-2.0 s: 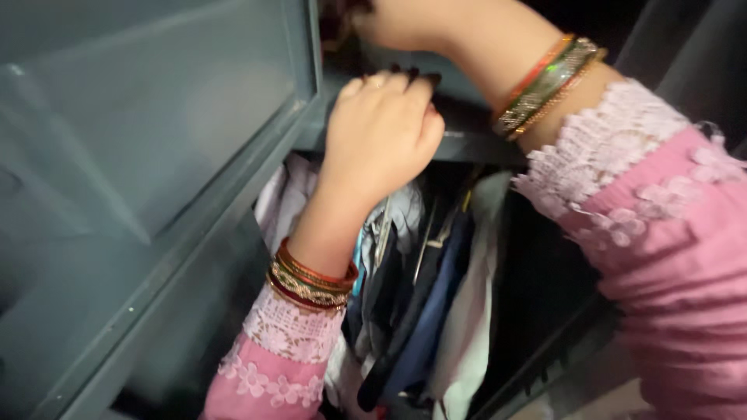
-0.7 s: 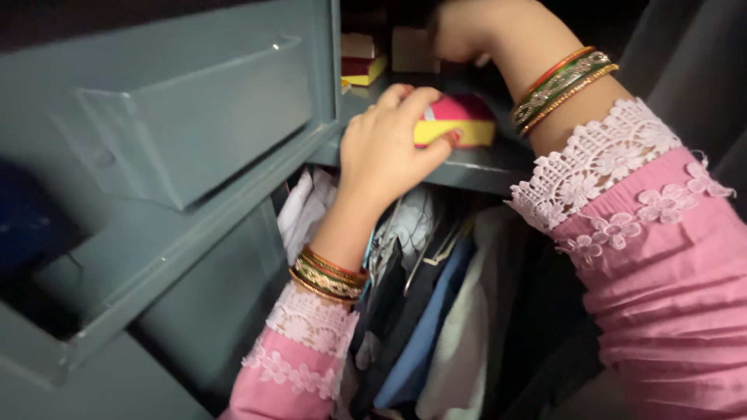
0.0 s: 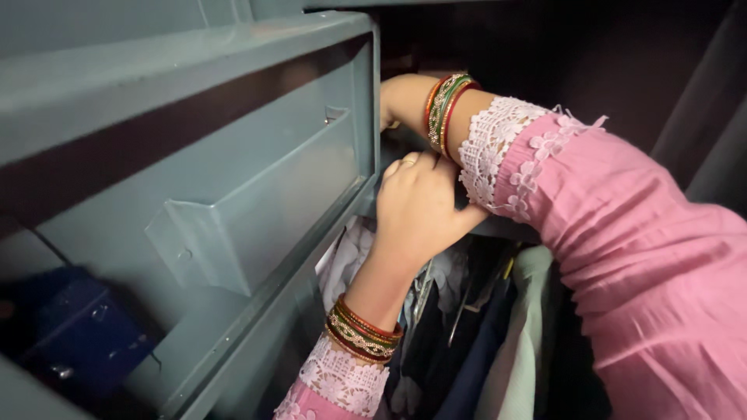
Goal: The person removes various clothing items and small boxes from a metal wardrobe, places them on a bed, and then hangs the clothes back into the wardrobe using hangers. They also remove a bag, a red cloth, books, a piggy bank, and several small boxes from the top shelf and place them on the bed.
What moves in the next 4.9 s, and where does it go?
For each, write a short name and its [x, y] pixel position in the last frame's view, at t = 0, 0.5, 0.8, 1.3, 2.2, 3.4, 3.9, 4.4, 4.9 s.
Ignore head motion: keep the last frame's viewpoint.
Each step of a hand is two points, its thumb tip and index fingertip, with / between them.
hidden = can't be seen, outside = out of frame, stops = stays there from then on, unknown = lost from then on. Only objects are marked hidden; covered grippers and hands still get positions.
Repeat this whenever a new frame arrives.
small red and yellow box: [483, 176] [493, 175] [498, 174] [445, 104] [598, 224] hidden hidden hidden hidden
flat orange-yellow pouch: [382, 131] [397, 136] [430, 134] [441, 132] [604, 272] hidden hidden hidden hidden
left hand: [490, 200]/[454, 170] [496, 200]/[457, 174] [510, 194]/[469, 141] [406, 104]/[404, 91] [483, 204]/[464, 154] outside outside outside outside
right hand: [362, 143]/[362, 126] [381, 139]/[383, 121] [439, 139]/[442, 121] [471, 156]/[484, 139] [566, 246]/[589, 240] unknown

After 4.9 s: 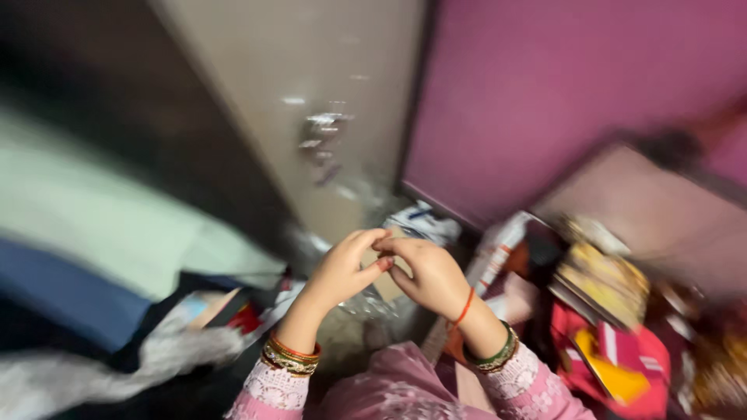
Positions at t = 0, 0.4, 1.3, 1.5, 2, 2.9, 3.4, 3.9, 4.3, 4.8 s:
left hand: [388, 261]/[386, 236] outside/[18, 225] unknown
right hand: [388, 269]/[379, 247] [116, 265]/[100, 269] unknown

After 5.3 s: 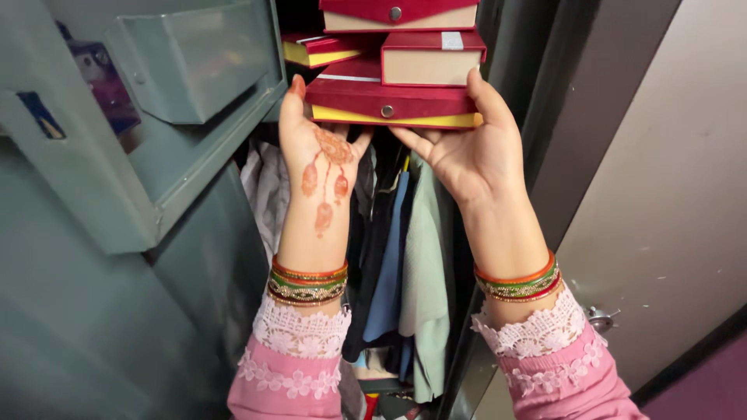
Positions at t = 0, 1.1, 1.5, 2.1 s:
stack of red jewellery boxes: [397, 68] [454, 98] [480, 123] [467, 190]
flat red and yellow jewellery box: [323, 49] [331, 50] [348, 74] [348, 74]
left hand: [294, 84]/[318, 73] [307, 51]/[314, 55] [345, 58]/[360, 55] [347, 137]/[372, 120]
right hand: [479, 75]/[437, 66] [559, 125]/[511, 103] [605, 164]/[550, 130] [592, 230]/[535, 192]

